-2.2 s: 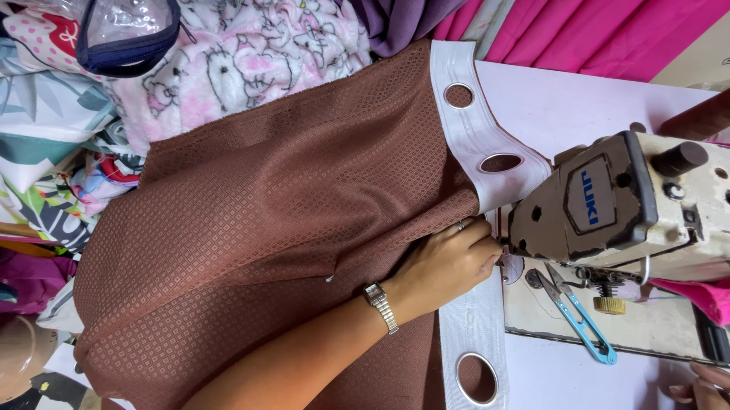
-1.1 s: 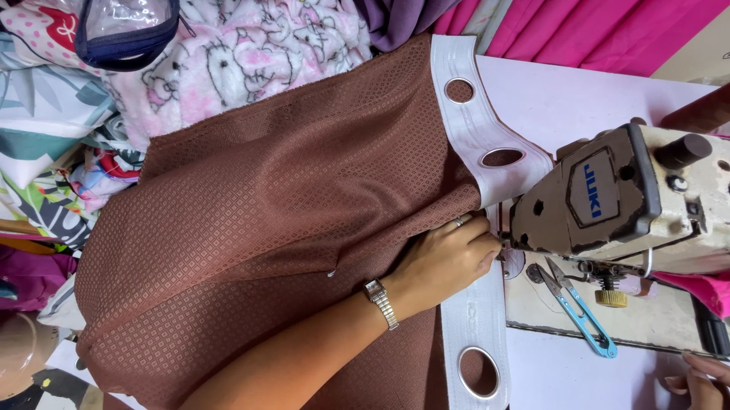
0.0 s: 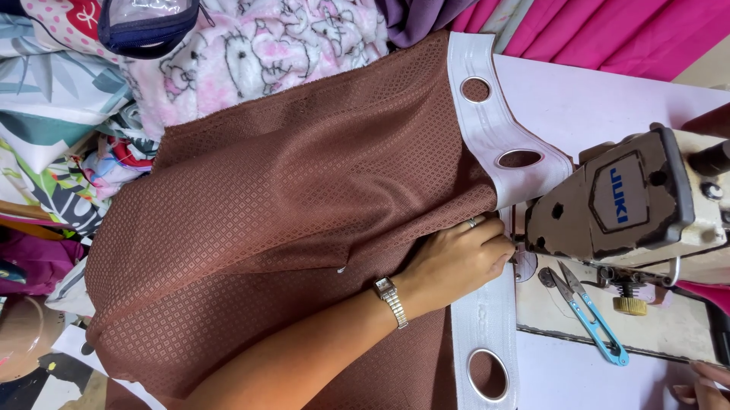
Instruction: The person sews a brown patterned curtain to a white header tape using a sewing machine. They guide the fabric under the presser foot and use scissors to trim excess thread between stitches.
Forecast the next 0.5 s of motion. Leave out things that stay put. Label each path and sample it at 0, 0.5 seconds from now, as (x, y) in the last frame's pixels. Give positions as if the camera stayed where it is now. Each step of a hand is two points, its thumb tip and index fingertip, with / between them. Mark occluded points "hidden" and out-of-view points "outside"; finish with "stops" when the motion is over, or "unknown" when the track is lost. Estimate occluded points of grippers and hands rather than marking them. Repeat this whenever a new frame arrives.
right hand: (705, 376)/(688, 364) (675, 374)/(673, 344)

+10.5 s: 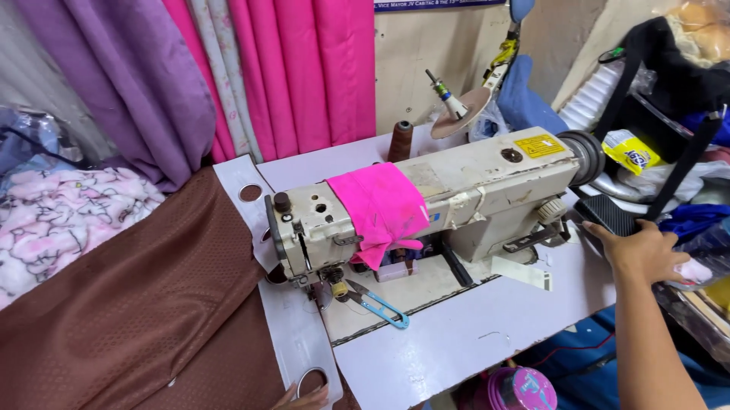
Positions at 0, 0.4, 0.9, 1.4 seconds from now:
brown patterned curtain with white header tape: (154, 325) (148, 333) (144, 348) (140, 360)
flat black textured device: (608, 214) (588, 220) hidden hidden
left hand: outside/(328, 393) outside/(336, 408) unknown
right hand: (584, 221)/(633, 228) (591, 232)/(609, 227) outside/(382, 394) unknown

